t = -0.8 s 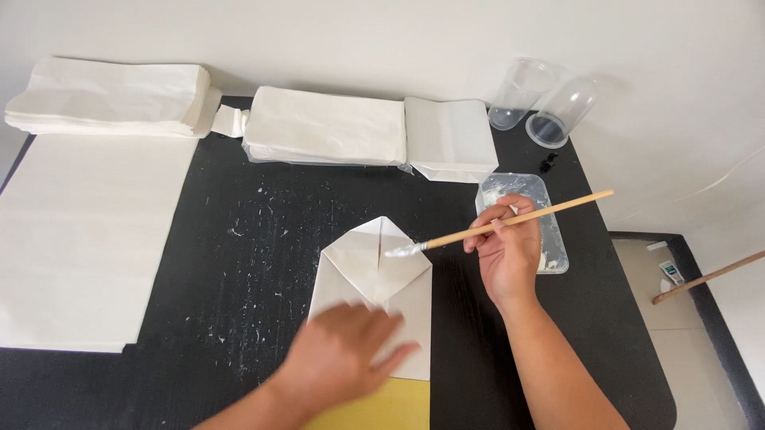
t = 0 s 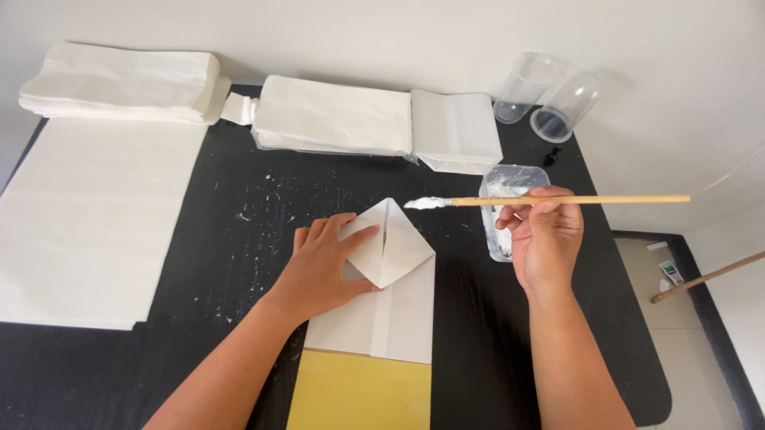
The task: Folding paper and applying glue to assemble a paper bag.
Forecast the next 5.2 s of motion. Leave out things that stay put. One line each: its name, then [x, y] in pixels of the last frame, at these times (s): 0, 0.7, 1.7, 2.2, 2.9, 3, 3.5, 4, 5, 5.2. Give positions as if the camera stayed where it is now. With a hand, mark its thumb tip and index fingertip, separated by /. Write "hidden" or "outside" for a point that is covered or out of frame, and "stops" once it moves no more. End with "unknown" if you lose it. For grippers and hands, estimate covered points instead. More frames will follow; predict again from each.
wooden glue brush: [547, 201] [543, 224] [470, 214] [477, 250] [465, 262] [464, 264] [469, 259] [471, 257] [477, 262] [477, 260]
left hand: [374, 290]/[376, 233] [372, 295]/[368, 234] [352, 285]/[349, 230] [355, 286]/[363, 259] [353, 289]/[356, 266] stops
right hand: [549, 199]/[533, 195] [530, 227]/[525, 213] [483, 243]/[482, 216] [476, 257]/[462, 250] [459, 270]/[441, 266] [457, 270]/[440, 267] [459, 265]/[445, 261] [462, 266]/[446, 260] [468, 268]/[455, 270] [468, 265]/[456, 268]

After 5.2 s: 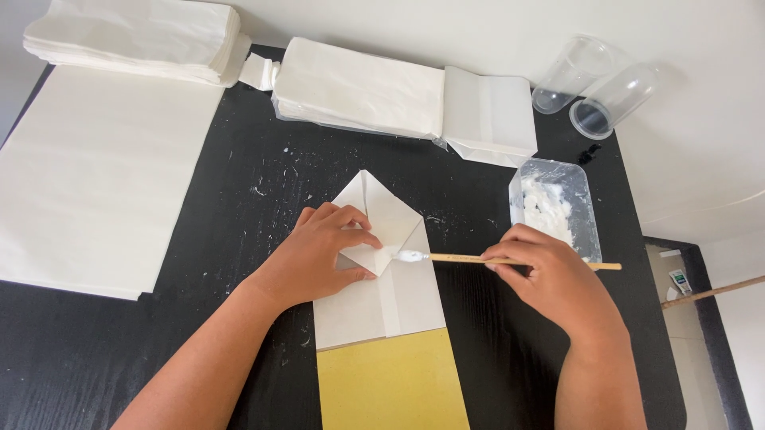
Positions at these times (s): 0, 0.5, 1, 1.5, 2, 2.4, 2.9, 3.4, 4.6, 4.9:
wooden glue brush: [508, 260] [516, 257] [509, 262] [508, 264] [520, 260] [521, 262] [512, 268] [504, 275] [500, 275] [551, 221]
right hand: [498, 265]/[484, 266] [503, 260]/[490, 260] [496, 266]/[478, 261] [489, 267]/[471, 263] [501, 264]/[483, 256] [502, 265]/[485, 258] [492, 271]/[477, 264] [486, 276]/[470, 271] [482, 278]/[466, 273] [557, 236]/[546, 220]

